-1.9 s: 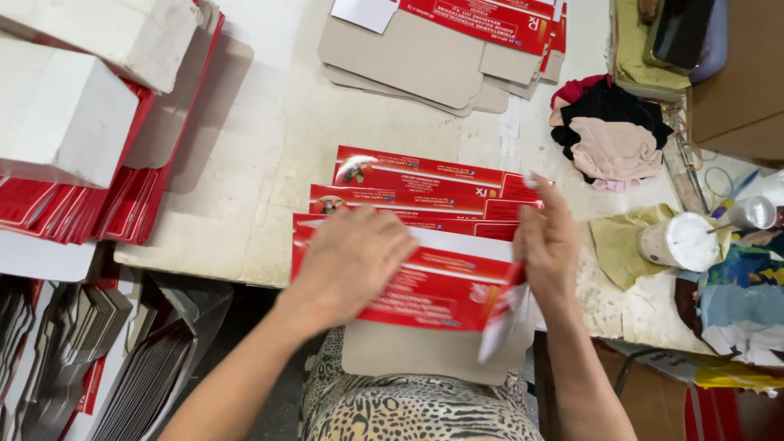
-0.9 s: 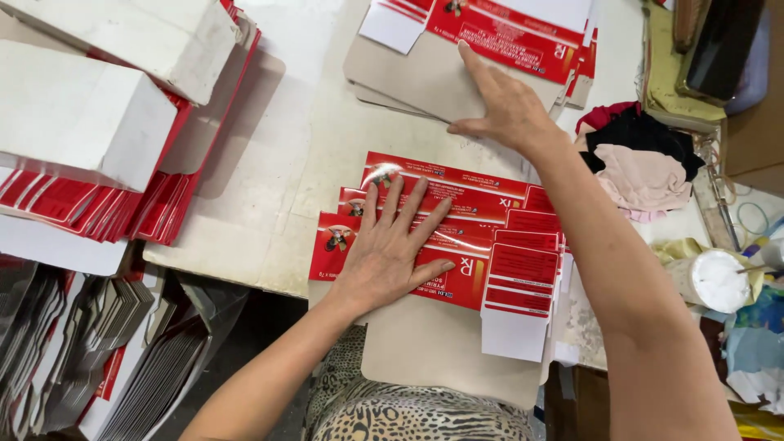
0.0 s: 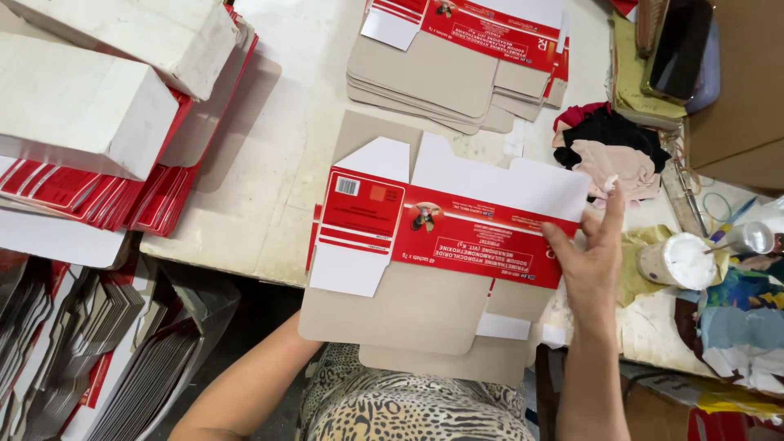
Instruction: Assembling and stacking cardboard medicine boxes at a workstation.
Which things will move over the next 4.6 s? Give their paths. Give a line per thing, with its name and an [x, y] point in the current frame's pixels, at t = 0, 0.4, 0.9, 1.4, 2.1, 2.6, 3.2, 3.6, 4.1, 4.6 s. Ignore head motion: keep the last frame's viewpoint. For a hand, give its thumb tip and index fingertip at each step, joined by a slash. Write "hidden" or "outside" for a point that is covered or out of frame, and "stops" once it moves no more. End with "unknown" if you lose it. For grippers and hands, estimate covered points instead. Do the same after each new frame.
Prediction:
red and white medicine carton: [441, 245] [529, 276] [448, 272] [419, 262] [440, 268] [439, 269] [449, 274] [461, 268] [456, 267] [446, 271]
left hand: [397, 232]/[385, 180] [383, 203]/[369, 154] [361, 210]/[379, 178] [341, 212]/[310, 169] [409, 274]/[354, 198] [414, 272]/[367, 205] [416, 267]/[368, 204] [415, 267]/[371, 205] [417, 268]/[373, 206] [415, 267]/[363, 210]
right hand: [553, 229]/[630, 183] [700, 237]/outside [553, 241]/[587, 181] [484, 242]/[539, 194] [503, 244]/[565, 202] [519, 239]/[578, 202] [599, 234]/[609, 218] [581, 233]/[564, 220] [599, 250]/[572, 238] [703, 313]/[688, 283]

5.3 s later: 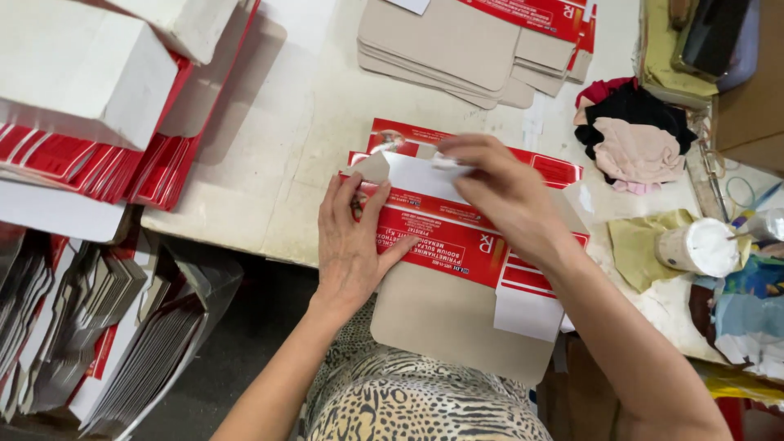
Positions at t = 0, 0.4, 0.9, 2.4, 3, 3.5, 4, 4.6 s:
red and white medicine carton: [459, 251] [458, 247] [460, 246] [491, 273] [498, 266] [507, 271] [503, 276] [444, 260]
left hand: [415, 238]/[378, 184] [417, 240]/[370, 207] [417, 241]/[372, 208] [509, 264]/[488, 258] [520, 248]/[497, 245] [530, 251]/[500, 236] [526, 256]/[496, 247] [429, 217]/[419, 208]
right hand: [465, 187]/[449, 160] [413, 181]/[377, 167] [469, 193]/[438, 177] [486, 211]/[466, 117] [482, 218]/[466, 120] [495, 213]/[488, 113] [510, 241]/[481, 150] [533, 207]/[558, 163]

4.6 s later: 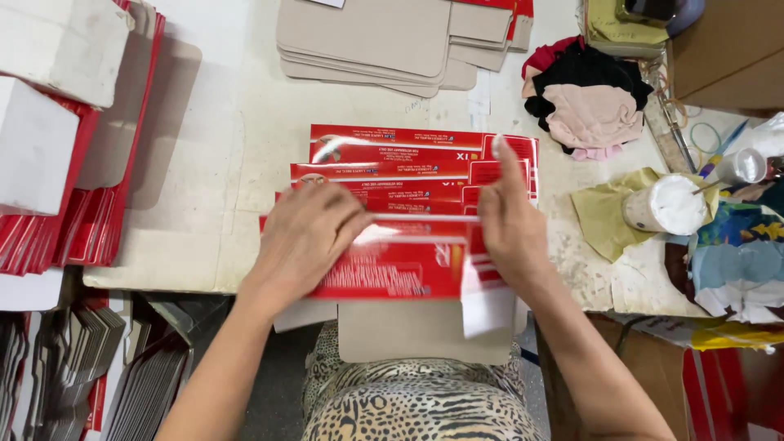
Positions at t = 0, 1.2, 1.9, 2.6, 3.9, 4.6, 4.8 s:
red and white medicine carton: [398, 263] [249, 253] stops
red and white medicine carton: [392, 31] [385, 28] [480, 218] [411, 255] [419, 239] stops
left hand: [374, 222]/[366, 213] [414, 229]/[405, 163] [334, 199]/[320, 148] [300, 196]/[339, 177] [378, 244]/[310, 175] stops
right hand: [487, 191]/[505, 140] [431, 110]/[396, 67] [635, 170]/[753, 122] [511, 201]/[565, 143] [684, 230]/[668, 195] [598, 199]/[596, 179] [558, 186]/[546, 171]

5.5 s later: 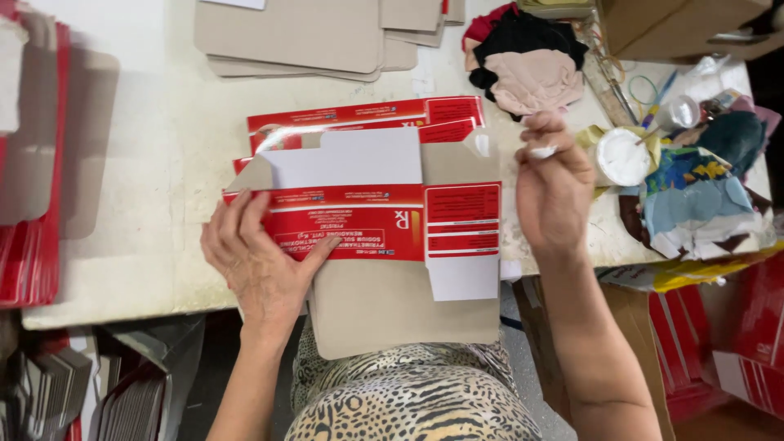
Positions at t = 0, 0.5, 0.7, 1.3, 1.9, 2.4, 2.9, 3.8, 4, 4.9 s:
red and white medicine carton: [374, 233] [381, 234] [378, 230] [368, 256] [372, 272] [399, 269] [394, 270] [210, 253] stops
red and white medicine carton: [306, 29] [306, 29] [306, 29] [306, 29] [306, 29] [306, 29] [306, 29] [306, 29] [309, 30] [358, 199]
left hand: [341, 242]/[263, 198] [334, 238]/[267, 219] [332, 237]/[264, 218] [347, 169]/[353, 108] [378, 277]/[354, 273] [404, 270]/[381, 271] [399, 257]/[374, 252] [382, 235]/[346, 161] [386, 238]/[347, 160] [342, 229]/[308, 167]
right hand: [523, 154]/[525, 152] [299, 170]/[245, 167] [330, 183]/[274, 185] [487, 190]/[578, 144] [418, 245]/[392, 148] [368, 215]/[278, 104] [403, 203]/[354, 106] [387, 116]/[400, 39] [345, 74]/outside [477, 194]/[504, 119]

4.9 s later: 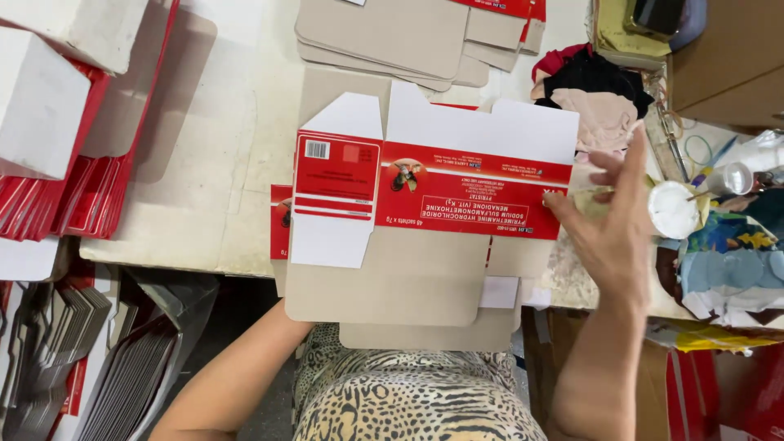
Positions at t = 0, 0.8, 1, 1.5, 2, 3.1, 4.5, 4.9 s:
red and white medicine carton: [423, 202] [469, 234] [420, 241] [424, 235] [429, 246] [419, 248] [414, 244] [407, 240]
left hand: [396, 227]/[379, 163] [300, 178]/[331, 131] [290, 186]/[336, 155] [329, 190]/[309, 138] [386, 252]/[324, 181] [381, 253]/[320, 183] [383, 239]/[325, 203] [385, 241]/[327, 210]
right hand: [537, 220]/[581, 154] [533, 233]/[593, 169] [505, 239]/[579, 163] [476, 221]/[557, 170] [526, 204]/[588, 156] [692, 219]/[692, 198] [391, 181]/[374, 161] [372, 177]/[345, 172]

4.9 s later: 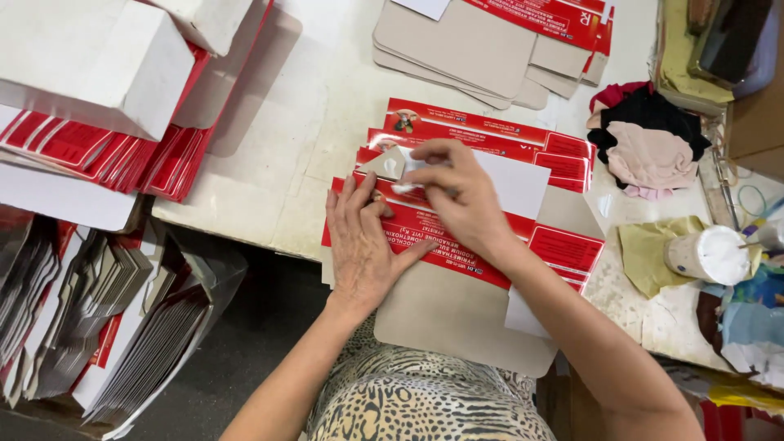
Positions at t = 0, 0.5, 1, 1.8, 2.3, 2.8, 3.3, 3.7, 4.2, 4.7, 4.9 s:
red and white medicine carton: [466, 245] [469, 266] [490, 265] [523, 286] [460, 253] stops
red and white medicine carton: [480, 37] [480, 37] [480, 37] [480, 37] [480, 37] [464, 57] [482, 147] [478, 217] [558, 265] [452, 250] [440, 239]
left hand: [434, 246]/[386, 209] [465, 245]/[497, 183] [515, 240]/[508, 198] [535, 292]/[506, 282] [449, 218]/[450, 173] [465, 235]/[463, 174] [462, 233]/[452, 180] [430, 214]/[424, 163] [421, 196]/[406, 136] [328, 174]/[364, 163] [345, 181]/[352, 157]
right hand: [433, 183]/[411, 174] [558, 239]/[659, 206] [530, 295]/[569, 201] [570, 250]/[573, 153] [543, 191]/[573, 144] [472, 104]/[487, 31] [520, 215]/[496, 176] [620, 214]/[721, 177] [757, 274]/[772, 224] [571, 247]/[653, 195] [515, 235]/[621, 202]

